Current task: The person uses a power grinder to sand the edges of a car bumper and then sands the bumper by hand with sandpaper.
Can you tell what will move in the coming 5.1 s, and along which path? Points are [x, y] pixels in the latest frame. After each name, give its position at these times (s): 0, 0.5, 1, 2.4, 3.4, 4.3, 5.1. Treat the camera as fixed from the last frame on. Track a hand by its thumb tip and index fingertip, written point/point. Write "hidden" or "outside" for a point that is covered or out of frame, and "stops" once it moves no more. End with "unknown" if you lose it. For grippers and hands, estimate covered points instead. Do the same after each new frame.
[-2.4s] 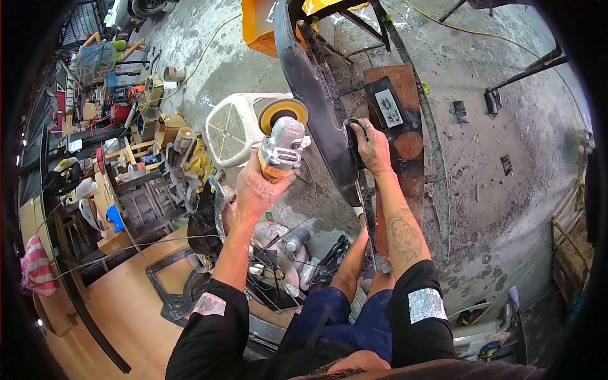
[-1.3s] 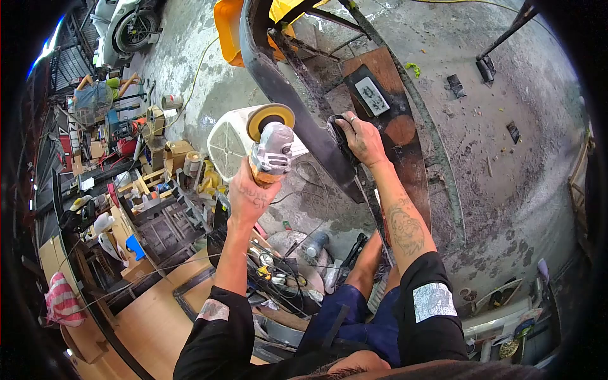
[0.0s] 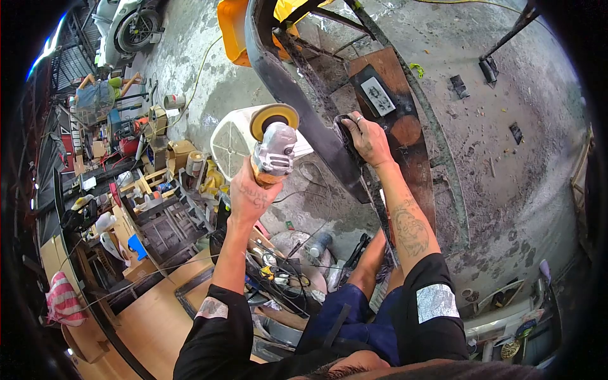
orange and silver angle grinder: [274, 152] [276, 150] [273, 152] [272, 150] [278, 150] [279, 151] [269, 185]
left hand: [279, 179]/[262, 163] [285, 178]/[265, 159] [282, 179]/[263, 162] [282, 178]/[262, 159] [284, 176]/[266, 158] [288, 178]/[268, 160] [286, 205]/[271, 195]

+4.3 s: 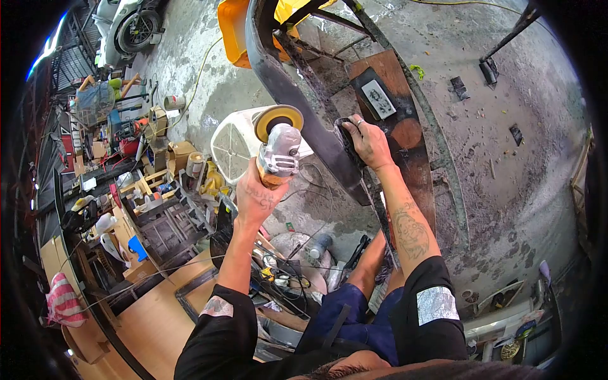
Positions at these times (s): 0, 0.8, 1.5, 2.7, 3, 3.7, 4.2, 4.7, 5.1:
orange and silver angle grinder: [279, 154] [269, 188] [276, 205] [233, 162] [221, 161] [223, 161] [248, 135] [262, 133] [266, 128]
left hand: [288, 181]/[269, 163] [286, 208]/[271, 198] [293, 226]/[279, 217] [239, 185]/[233, 171] [223, 184]/[220, 169] [228, 185]/[223, 173] [259, 165]/[245, 152] [271, 158]/[251, 148] [276, 152]/[253, 143]
right hand: [345, 125]/[350, 120] [345, 123]/[349, 121] [347, 123]/[352, 120] [343, 122]/[346, 119] [303, 73]/[307, 70] [296, 74]/[303, 78] [322, 162]/[315, 150] [236, 224]/[247, 189] [237, 216]/[247, 185]

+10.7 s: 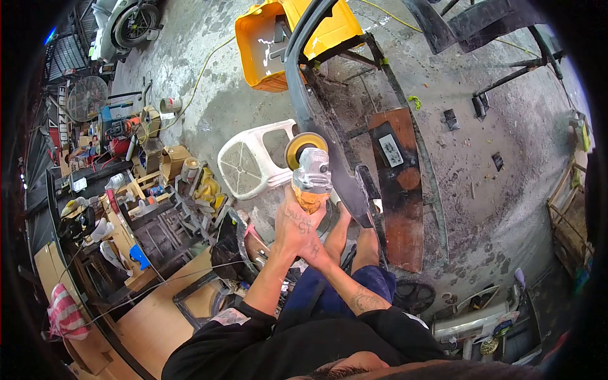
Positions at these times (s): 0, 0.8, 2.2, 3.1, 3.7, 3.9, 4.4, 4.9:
orange and silver angle grinder: [312, 176] [310, 176] [310, 175] [306, 174] [308, 174] [305, 175] [278, 193] [203, 217]
left hand: [323, 202]/[302, 192] [323, 203]/[299, 192] [324, 202]/[302, 191] [317, 208]/[296, 195] [319, 205]/[298, 195] [316, 208]/[297, 196] [290, 224]/[276, 208] [224, 250]/[214, 240]
right hand: [283, 247]/[290, 216] [283, 247]/[289, 217] [284, 248]/[289, 217] [271, 246]/[282, 214] [275, 244]/[283, 217] [273, 245]/[282, 220] [256, 254]/[266, 229] [213, 274]/[221, 244]

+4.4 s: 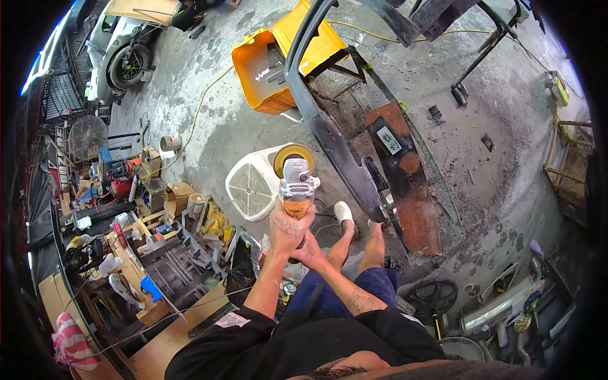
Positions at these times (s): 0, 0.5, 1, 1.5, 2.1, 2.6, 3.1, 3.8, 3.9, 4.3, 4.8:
orange and silver angle grinder: [296, 184] [228, 209] [161, 220] [163, 178] [191, 115] [191, 117] [191, 119] [203, 122] [206, 125] [205, 122] [245, 86]
left hand: [312, 209]/[297, 197] [251, 236]/[241, 228] [193, 245]/[184, 235] [184, 202]/[178, 193] [194, 141]/[196, 125] [192, 140]/[196, 129] [191, 143]/[195, 130] [206, 153]/[209, 138] [210, 157]/[211, 141] [209, 147]/[210, 135] [241, 105]/[239, 98]
right hand: [281, 250]/[287, 225] [238, 272]/[245, 241] [231, 283]/[225, 239] [445, 255]/[446, 260] [375, 256]/[380, 251] [372, 282]/[375, 280] [370, 263]/[377, 259] [390, 271]/[391, 267] [397, 261]/[398, 257] [409, 219]/[409, 215] [268, 149]/[284, 146]

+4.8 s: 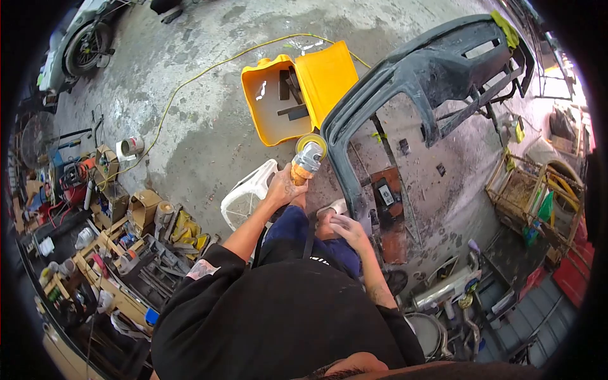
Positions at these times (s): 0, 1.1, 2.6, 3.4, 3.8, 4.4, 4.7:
orange and silver angle grinder: [306, 161] [313, 164] [313, 161] [313, 161] [313, 160] [296, 143] [294, 142]
left hand: [307, 184]/[297, 169] [308, 184]/[299, 169] [307, 182]/[298, 165] [306, 182]/[297, 165] [305, 181]/[296, 164] [296, 164]/[287, 152] [294, 162]/[286, 150]
right hand: [333, 227]/[334, 216] [284, 204]/[292, 181] [282, 199]/[295, 177] [283, 194]/[288, 181] [282, 193]/[291, 176] [303, 181]/[310, 168] [349, 174]/[362, 163]

